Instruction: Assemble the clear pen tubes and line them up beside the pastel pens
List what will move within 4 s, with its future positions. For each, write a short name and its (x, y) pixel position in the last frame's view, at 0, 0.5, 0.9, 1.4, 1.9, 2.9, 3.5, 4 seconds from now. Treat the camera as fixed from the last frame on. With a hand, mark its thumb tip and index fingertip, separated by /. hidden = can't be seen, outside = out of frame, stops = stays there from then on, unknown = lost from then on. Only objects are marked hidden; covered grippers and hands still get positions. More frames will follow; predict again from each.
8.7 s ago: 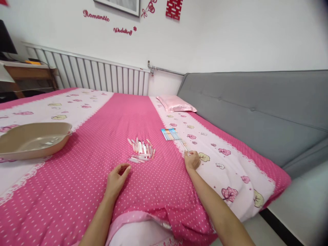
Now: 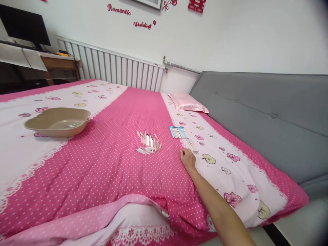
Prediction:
right hand: (182, 151)/(182, 153) (182, 151)/(182, 152) (183, 154)/(183, 155) (183, 154)/(183, 155) (183, 154)/(183, 155) (183, 154)/(183, 154) (181, 150)/(181, 150) (153, 133)/(151, 131)

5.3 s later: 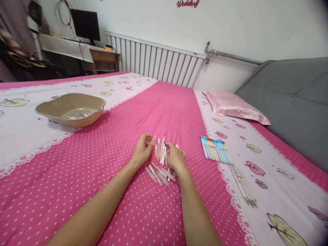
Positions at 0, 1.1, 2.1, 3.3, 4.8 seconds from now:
clear pen lower barrel: (152, 141) (151, 146) (156, 145) (160, 149) (159, 147)
white pen refill: (165, 154) (162, 155) (168, 136) (173, 130) (159, 140)
left hand: (154, 141)/(153, 138) (155, 148)/(154, 144) (159, 148)/(158, 142) (162, 153)/(164, 148) (162, 152)/(163, 146)
right hand: (168, 152)/(166, 144) (164, 150)/(167, 144) (170, 138)/(171, 131) (172, 135)/(186, 115) (163, 140)/(162, 127)

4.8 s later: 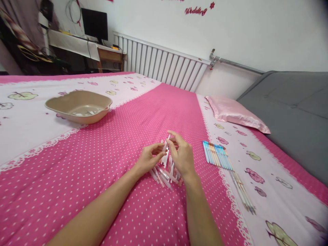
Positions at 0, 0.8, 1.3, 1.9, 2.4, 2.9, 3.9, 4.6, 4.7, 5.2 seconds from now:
clear pen lower barrel: (164, 148) (159, 145) (156, 144) (155, 144) (153, 143) (153, 143) (159, 143) (169, 152) stops
white pen refill: (167, 141) (161, 136) (158, 135) (156, 135) (154, 135) (154, 135) (160, 136) (173, 145) stops
clear pen upper tube: hidden hidden hidden hidden hidden hidden (164, 140) (192, 130) (190, 130) (184, 132)
left hand: (167, 153)/(168, 147) (163, 148)/(162, 143) (160, 146)/(160, 141) (158, 145)/(158, 142) (156, 145)/(157, 141) (155, 144)/(156, 141) (162, 146)/(164, 141) (171, 156)/(174, 151) stops
right hand: (169, 141)/(168, 129) (177, 155)/(180, 158) unknown

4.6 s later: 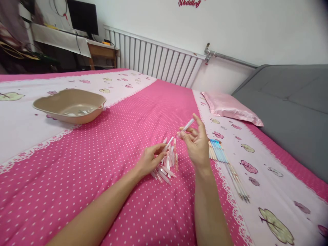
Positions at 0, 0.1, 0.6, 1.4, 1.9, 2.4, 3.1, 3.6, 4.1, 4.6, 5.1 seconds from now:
clear pen upper tube: (188, 126) (185, 126) (179, 128) (174, 131) (173, 132) (173, 133) (176, 135) (173, 131) stops
right hand: (183, 132)/(196, 114) (182, 132)/(193, 114) (175, 135)/(185, 116) (170, 137)/(177, 121) (168, 138)/(172, 126) (168, 139)/(171, 129) (165, 140)/(171, 142) (170, 139)/(170, 127) (167, 139)/(169, 131) (169, 139)/(170, 126) (167, 139)/(169, 129)

